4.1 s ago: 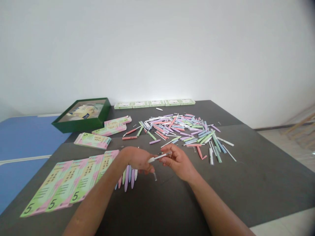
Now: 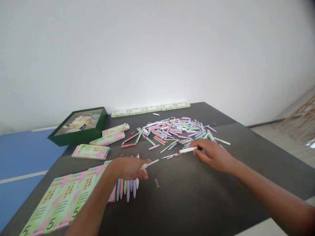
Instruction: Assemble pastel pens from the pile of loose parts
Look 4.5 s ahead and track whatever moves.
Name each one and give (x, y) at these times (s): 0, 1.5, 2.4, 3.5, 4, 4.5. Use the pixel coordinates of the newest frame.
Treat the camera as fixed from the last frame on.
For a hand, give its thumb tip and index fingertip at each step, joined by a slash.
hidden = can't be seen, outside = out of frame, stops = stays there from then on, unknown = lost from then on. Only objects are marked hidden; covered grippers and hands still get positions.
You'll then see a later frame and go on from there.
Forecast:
thin white ink refill: (154, 162) (152, 166) hidden (153, 166) (164, 172) (176, 165)
white tapered pen tip section: (188, 150) (160, 162) (158, 167) (166, 160) (176, 159) (178, 158)
left hand: (145, 177)/(151, 164) (146, 183)/(151, 174) (148, 185)/(152, 172) (148, 183)/(151, 172) (145, 182)/(152, 166) unknown
right hand: (196, 150)/(192, 149) (168, 162)/(163, 161) (165, 166)/(162, 168) (171, 161)/(169, 161) (180, 156)/(177, 157) (180, 156)/(178, 157)

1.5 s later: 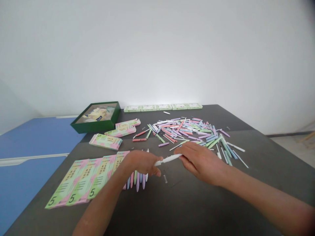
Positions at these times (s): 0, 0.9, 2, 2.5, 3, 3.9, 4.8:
thin white ink refill: (163, 161) hidden (164, 161) (175, 168) (186, 164) (203, 165) hidden
white tapered pen tip section: (172, 158) (170, 162) (178, 157) (188, 157) (189, 158) (202, 153) (191, 157)
left hand: (156, 176)/(161, 169) (158, 178)/(162, 167) (158, 177)/(161, 167) (156, 175)/(162, 162) unknown
right hand: (181, 159)/(175, 158) (178, 163)/(174, 164) (183, 158)/(180, 159) (192, 155)/(189, 155) (190, 155)/(188, 156) (201, 148)/(197, 148) (196, 162)/(197, 162)

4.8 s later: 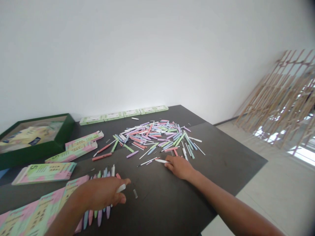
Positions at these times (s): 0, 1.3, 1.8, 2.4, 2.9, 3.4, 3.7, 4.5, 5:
white pen barrel: (121, 188) (122, 189) (122, 190) (122, 193) (119, 194) (118, 195) (117, 195) (121, 195) (120, 196)
white tapered pen tip section: (161, 161) (162, 164) (159, 154) (168, 146) (168, 147) (167, 147) (168, 147) (154, 162) (166, 146)
right hand: (166, 165)/(167, 164) (168, 162)/(169, 160) (160, 155)/(160, 156) (168, 145)/(168, 143) (168, 145)/(168, 143) (168, 145)/(168, 144) (168, 145)/(168, 145) (154, 167)/(151, 167) (168, 145)/(168, 147)

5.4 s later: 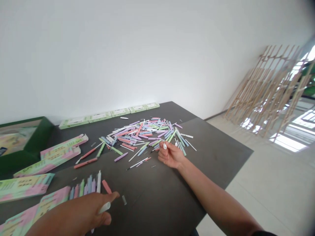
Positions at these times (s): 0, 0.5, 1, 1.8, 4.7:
white pen barrel: (104, 208) (106, 207) (106, 207) (116, 191) (119, 171)
white tapered pen tip section: (164, 146) (158, 156) stops
left hand: (105, 218)/(118, 196) (105, 217)/(118, 197) (107, 218)/(118, 196) (115, 200)/(120, 190) (118, 192)/(121, 179)
right hand: (165, 143)/(164, 147) (158, 153)/(159, 153) (158, 151)/(160, 150) (117, 195)/(118, 188) (127, 174)/(124, 167)

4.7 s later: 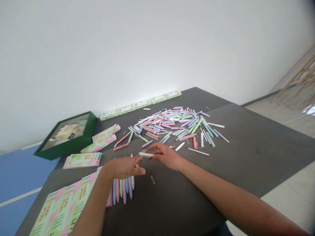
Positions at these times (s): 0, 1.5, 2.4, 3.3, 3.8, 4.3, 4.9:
white pen barrel: (146, 155) (160, 143) (163, 143) (164, 140) hidden hidden hidden
left hand: (147, 172)/(149, 162) (150, 176)/(150, 157) (150, 178)/(152, 164) (149, 176)/(150, 159) unknown
right hand: (153, 158)/(150, 152) (161, 143)/(159, 141) (162, 140)/(162, 141) (166, 145)/(162, 137) (129, 213)/(125, 208) (134, 219)/(132, 212) (164, 157)/(162, 152)

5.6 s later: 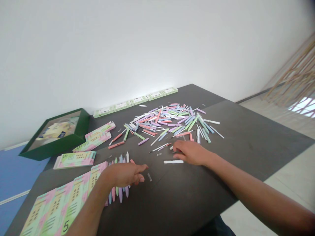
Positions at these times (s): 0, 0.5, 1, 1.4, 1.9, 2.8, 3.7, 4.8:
white pen barrel: (173, 162) (161, 166) (147, 168) (134, 170) (127, 171) (127, 173) (130, 174) (134, 171)
small white pen clicker piece: hidden hidden hidden hidden hidden (149, 158) (162, 159) (163, 166)
left hand: (142, 178)/(147, 168) (144, 178)/(148, 166) (140, 185)/(146, 178) (139, 181)/(145, 166) (134, 179)/(138, 158) (135, 181)/(139, 159) (136, 183)/(140, 160) (137, 181)/(143, 166)
right hand: (176, 157)/(175, 152) (168, 165)/(166, 163) (140, 177)/(134, 176) (146, 171)/(142, 158) (147, 170)/(141, 163) (149, 157)/(147, 154) (162, 154)/(161, 155) (164, 169)/(163, 168)

